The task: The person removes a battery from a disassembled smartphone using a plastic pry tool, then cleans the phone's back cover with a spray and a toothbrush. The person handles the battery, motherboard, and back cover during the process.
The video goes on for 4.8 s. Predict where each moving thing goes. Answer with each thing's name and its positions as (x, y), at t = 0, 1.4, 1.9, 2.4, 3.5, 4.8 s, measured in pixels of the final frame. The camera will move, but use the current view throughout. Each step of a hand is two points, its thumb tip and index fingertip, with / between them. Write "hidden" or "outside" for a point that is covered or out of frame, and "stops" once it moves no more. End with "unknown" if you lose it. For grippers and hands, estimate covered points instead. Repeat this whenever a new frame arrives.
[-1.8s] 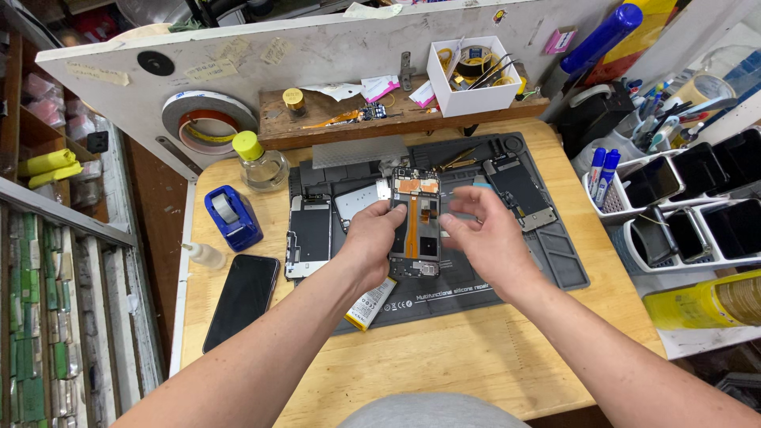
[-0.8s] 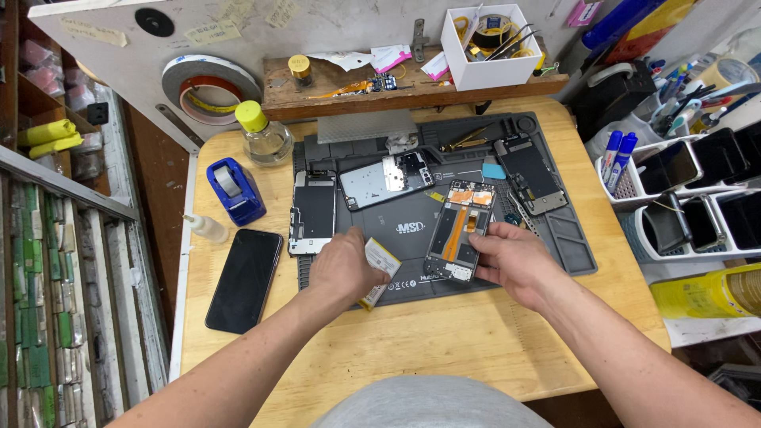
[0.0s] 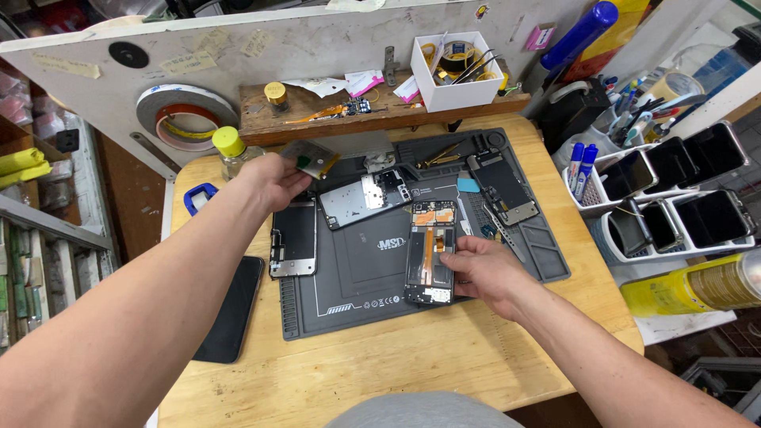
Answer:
dark phone midframe: (430, 252) (397, 226) (396, 240) stops
thin dark blue razor blade: (489, 231) (492, 232) (490, 230) (488, 206) (400, 220) (401, 218)
left hand: (294, 160)/(303, 158) (371, 233)/(375, 223) (369, 237)/(372, 225) (365, 223)/(376, 215) (385, 220)/(376, 221) (386, 219)/(376, 221)
right hand: (444, 254)/(439, 252) (490, 241)/(496, 225) (489, 241)/(493, 229) (489, 210)/(496, 200) (413, 226)/(414, 218) (419, 226)/(418, 221)

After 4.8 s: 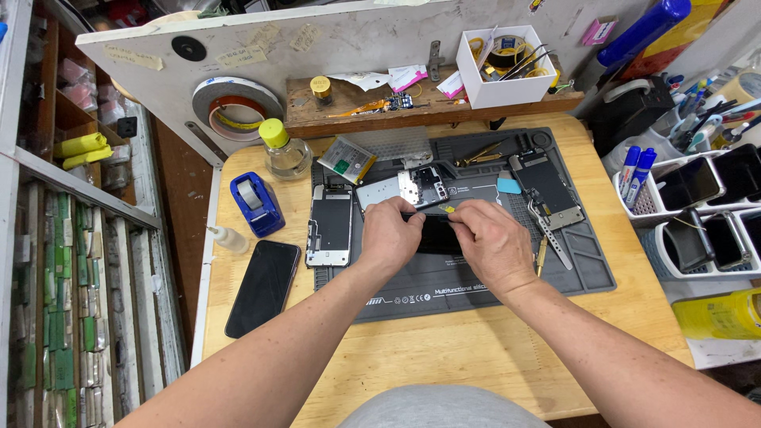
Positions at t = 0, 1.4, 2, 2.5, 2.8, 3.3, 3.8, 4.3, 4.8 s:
dark phone midframe: (430, 233) (435, 232) (434, 233) (434, 233) (434, 233) (433, 237) (443, 211) (444, 237) (445, 244)
cracked phone screen with silver back: (435, 235) (440, 235) (439, 236) (439, 235) (439, 235) (436, 240) (443, 211) (444, 237) (447, 245)
thin dark blue razor blade: (438, 215) (450, 215) (448, 216) (451, 217) (449, 216) (435, 216) (502, 210) (469, 230) (486, 213)
right hand: (456, 225)/(455, 219) (465, 222)/(464, 216) (462, 223)/(461, 217) (461, 223)/(461, 217) (458, 221)/(462, 217) (449, 226)/(453, 221) (499, 214)/(497, 216) (458, 243)/(463, 236) (490, 219)/(489, 213)

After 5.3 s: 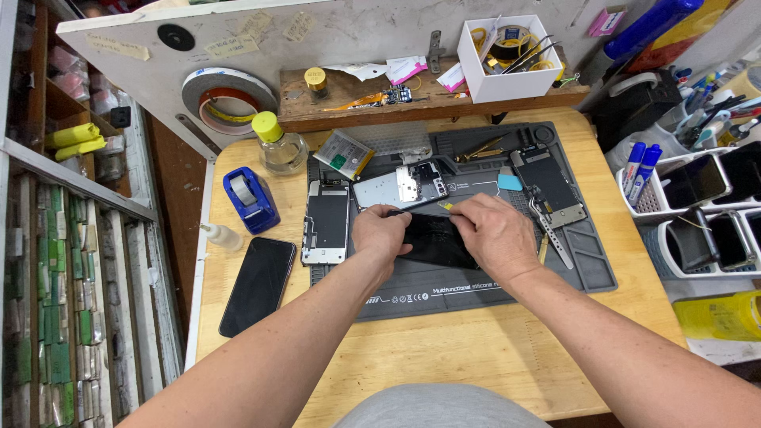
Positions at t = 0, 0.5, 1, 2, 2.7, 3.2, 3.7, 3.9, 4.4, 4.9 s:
thin dark blue razor blade: (442, 213) (427, 213) (428, 213) (480, 219) (477, 219) (475, 215) (480, 223) (479, 224) (471, 226) (469, 227)
right hand: (455, 218)/(455, 213) (442, 222)/(440, 216) (442, 221)/(441, 216) (488, 223)/(490, 217) (487, 224)/(488, 219) (479, 219)/(479, 215) (480, 230)/(483, 233) (482, 230)/(485, 234) (481, 236)/(483, 230) (480, 238)/(482, 232)

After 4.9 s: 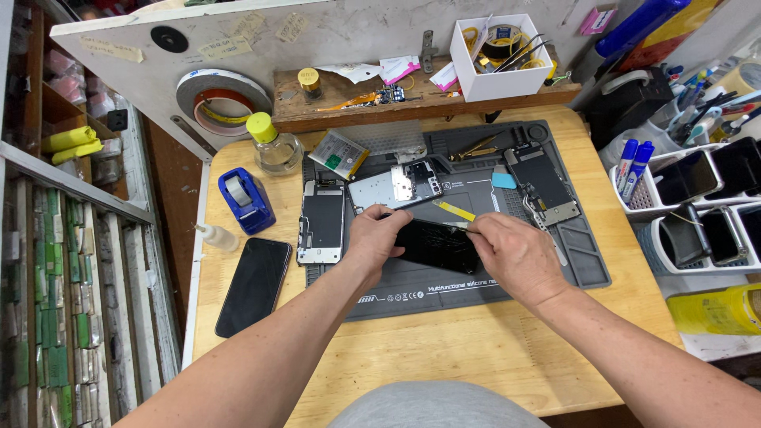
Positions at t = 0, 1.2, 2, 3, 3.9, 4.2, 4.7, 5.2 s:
dark phone midframe: (434, 245) (438, 234) (417, 224) (414, 221) (406, 223) (408, 219) (435, 228) (435, 227)
cracked phone screen with silver back: (435, 246) (440, 236) (401, 220) (396, 217) (472, 244) (475, 243) stops
thin dark blue razor blade: (463, 227) (464, 228) (471, 227) (482, 237) hidden hidden (517, 213) (517, 213)
thin yellow plastic pry strip: (457, 212) (457, 212) (457, 212) (457, 212) (457, 211) (464, 204) (505, 238) (501, 237)
left hand: (409, 214)/(403, 223) (410, 213)/(402, 205) (452, 254)/(460, 238) (456, 243)/(463, 235) (451, 245)/(459, 237) (455, 243)/(463, 236) (459, 238)/(464, 232) (458, 238)/(463, 233)
right hand: (474, 238)/(475, 232) (471, 236)/(478, 233) (472, 235)/(480, 232) (493, 246)/(494, 236) (465, 214)/(465, 207) (474, 210)/(479, 205) (516, 249)/(516, 242) (510, 247)/(511, 243)

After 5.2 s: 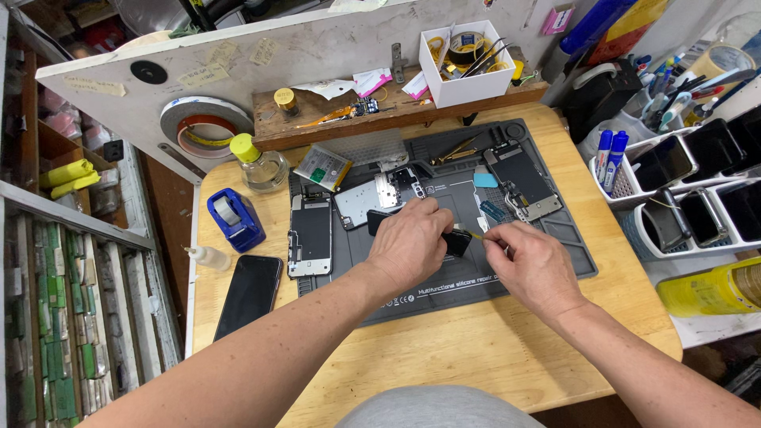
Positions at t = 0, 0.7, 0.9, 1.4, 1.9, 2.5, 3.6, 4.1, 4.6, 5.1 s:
dark phone midframe: (414, 232) (413, 231) (413, 232) (415, 228) (424, 201) (428, 189) (429, 208) (428, 211) (429, 213) (442, 195)
cracked phone screen with silver back: (457, 243) (456, 243) (457, 243) (457, 236) (425, 205) (434, 192) (430, 208) (427, 214) (421, 220) (389, 235)
thin yellow plastic pry strip: (476, 235) (474, 244) (474, 235) (476, 212) (477, 185) (447, 192) hidden hidden (454, 228) (452, 251)
left hand: (437, 240)/(442, 234) (437, 239)/(442, 233) (437, 240)/(444, 232) (437, 232)/(441, 224) (419, 178)/(419, 178) (423, 205)/(430, 173) (447, 192)/(418, 192) (439, 198)/(417, 193) (440, 249)/(434, 194) (387, 250)/(357, 186)
right hand: (488, 245)/(490, 241) (484, 252)/(485, 248) (474, 257)/(476, 257) (470, 251)/(470, 248) (473, 192)/(474, 188) (451, 196)/(447, 193) (441, 238)/(445, 235) (440, 246)/(444, 245) (453, 243)/(460, 224) (448, 212)/(447, 212)

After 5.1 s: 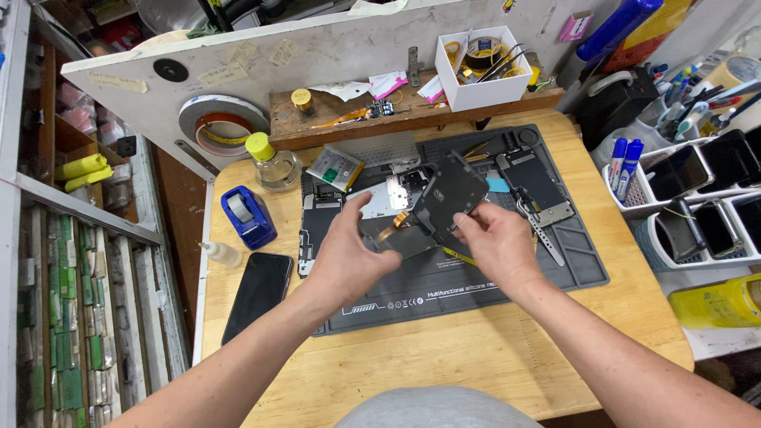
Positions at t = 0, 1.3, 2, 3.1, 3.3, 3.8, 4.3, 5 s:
dark phone midframe: (451, 200) (430, 265) (410, 287) (410, 287) (410, 287) (410, 287) (410, 287) (431, 263)
cracked phone screen with silver back: (398, 238) (348, 229) (399, 247) (381, 238) (355, 234) (315, 230) (375, 241) (355, 290)
left hand: (395, 253)/(368, 189) (318, 234)/(320, 224) (362, 228)/(367, 215) (279, 256)/(283, 247) (265, 263)/(271, 250) (170, 302)/(168, 279) (359, 251)/(363, 252) (342, 286)/(342, 288)
right hand: (457, 217)/(456, 217) (453, 263)/(458, 253) (428, 237)/(422, 243) (408, 229)/(401, 232) (387, 227)/(378, 231) (344, 223)/(338, 224) (402, 245)/(399, 247) (458, 262)/(474, 240)

